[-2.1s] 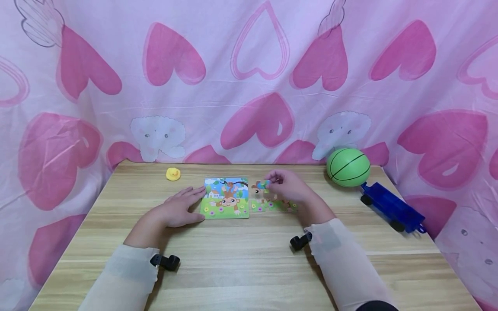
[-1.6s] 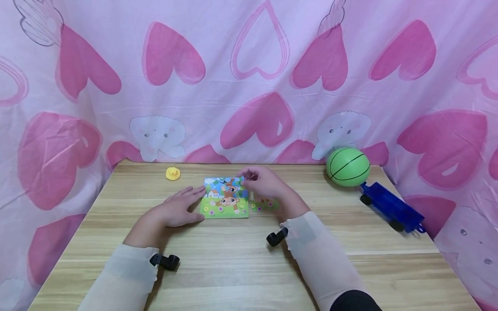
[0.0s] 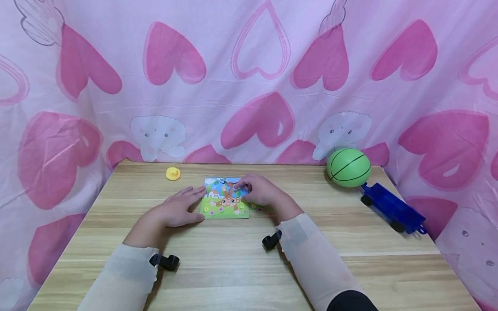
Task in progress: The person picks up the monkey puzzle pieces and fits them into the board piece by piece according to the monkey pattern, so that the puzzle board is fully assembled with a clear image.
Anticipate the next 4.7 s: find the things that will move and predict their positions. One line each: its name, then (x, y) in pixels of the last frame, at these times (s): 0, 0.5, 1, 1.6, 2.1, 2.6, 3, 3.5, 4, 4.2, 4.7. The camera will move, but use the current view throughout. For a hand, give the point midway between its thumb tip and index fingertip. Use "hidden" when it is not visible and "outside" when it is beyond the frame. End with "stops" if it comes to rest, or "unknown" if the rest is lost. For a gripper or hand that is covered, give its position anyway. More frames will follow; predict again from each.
green puzzle piece with yellow flower: (255, 206) (255, 206) (255, 206) (255, 206) (255, 206) (257, 205) (258, 199) (246, 198) (222, 200) (213, 202) (210, 206)
right hand: (238, 196) (237, 197) (237, 199) (245, 190) (258, 199) (259, 205) (259, 198) (248, 192) (225, 193) (217, 195) (212, 200)

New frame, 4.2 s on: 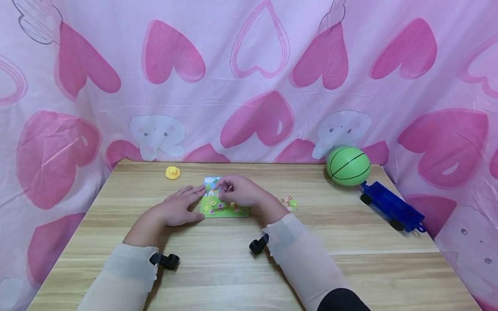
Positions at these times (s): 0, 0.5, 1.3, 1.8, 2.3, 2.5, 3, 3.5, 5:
right hand: (216, 195) (212, 199) (211, 205) (210, 206) (210, 210) (209, 209) (209, 206) (209, 206) (273, 200)

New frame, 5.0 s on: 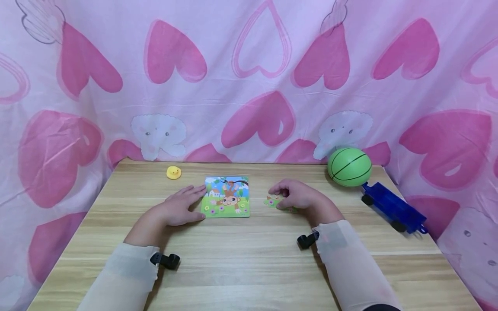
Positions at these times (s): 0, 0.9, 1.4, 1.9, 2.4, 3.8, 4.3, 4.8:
green puzzle piece with pink flower: (274, 201) (262, 196) (235, 200) (226, 204) (226, 207) stops
right hand: (274, 201) (261, 191) (232, 198) (223, 202) (225, 209) (223, 209) (236, 197) (283, 195)

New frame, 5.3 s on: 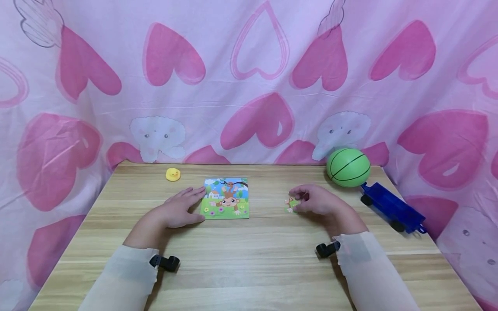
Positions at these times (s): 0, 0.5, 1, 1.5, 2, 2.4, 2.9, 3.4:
green and orange corner puzzle piece: (292, 204) (292, 205) (277, 203) (247, 200) (240, 203) (240, 205) (240, 207) hidden
right hand: (293, 203) (293, 206) (279, 200) (248, 196) (239, 198) (239, 202) (239, 208) unknown

